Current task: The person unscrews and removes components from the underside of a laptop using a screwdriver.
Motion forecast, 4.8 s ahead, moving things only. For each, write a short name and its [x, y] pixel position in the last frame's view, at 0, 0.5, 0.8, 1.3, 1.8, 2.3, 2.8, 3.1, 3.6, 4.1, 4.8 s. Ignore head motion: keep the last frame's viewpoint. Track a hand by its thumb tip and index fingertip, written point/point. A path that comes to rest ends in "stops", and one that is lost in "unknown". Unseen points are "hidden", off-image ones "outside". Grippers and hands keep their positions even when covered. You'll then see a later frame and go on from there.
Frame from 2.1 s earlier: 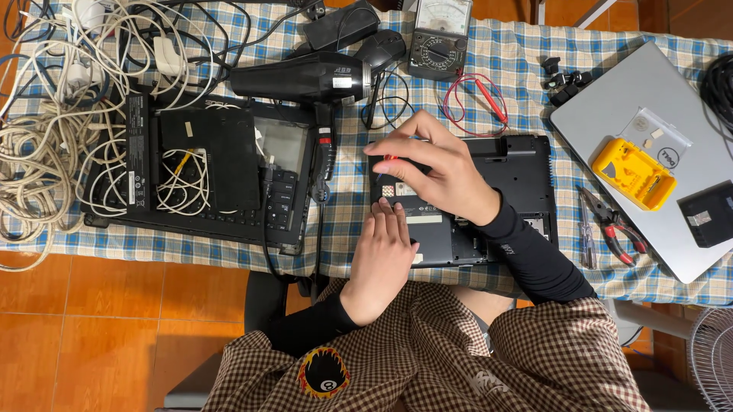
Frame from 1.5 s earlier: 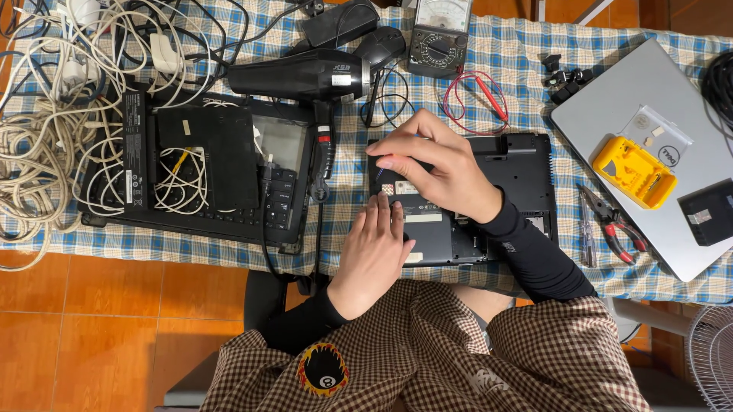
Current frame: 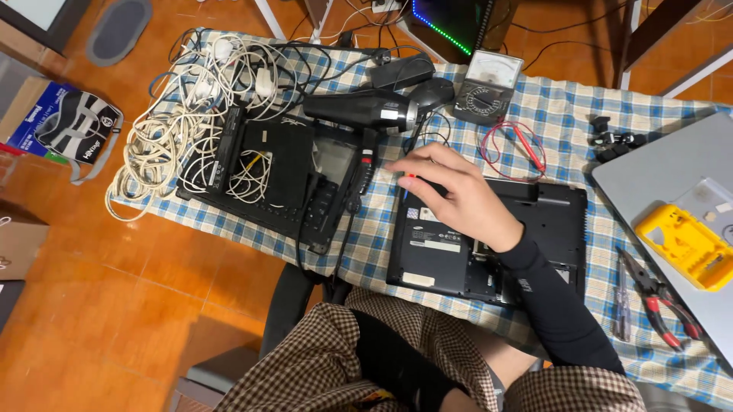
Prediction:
small screwdriver with red and yellow handle: [410, 177] [406, 176] [403, 175] [401, 159] [391, 172] [393, 184] [413, 173] [409, 179] [417, 183] stops
left hand: outside outside outside outside outside outside outside [386, 321]/[382, 299] [412, 232]/[408, 178] [422, 244]/[410, 176] [417, 241]/[402, 183]
right hand: [401, 188]/[390, 170] [401, 185]/[387, 166] [397, 183]/[383, 162] [393, 171]/[384, 142] [387, 183]/[375, 162] [388, 188]/[370, 165] [404, 183]/[397, 158] [402, 191]/[397, 168] [410, 192]/[402, 164] [414, 195]/[403, 168] [412, 202]/[403, 167]

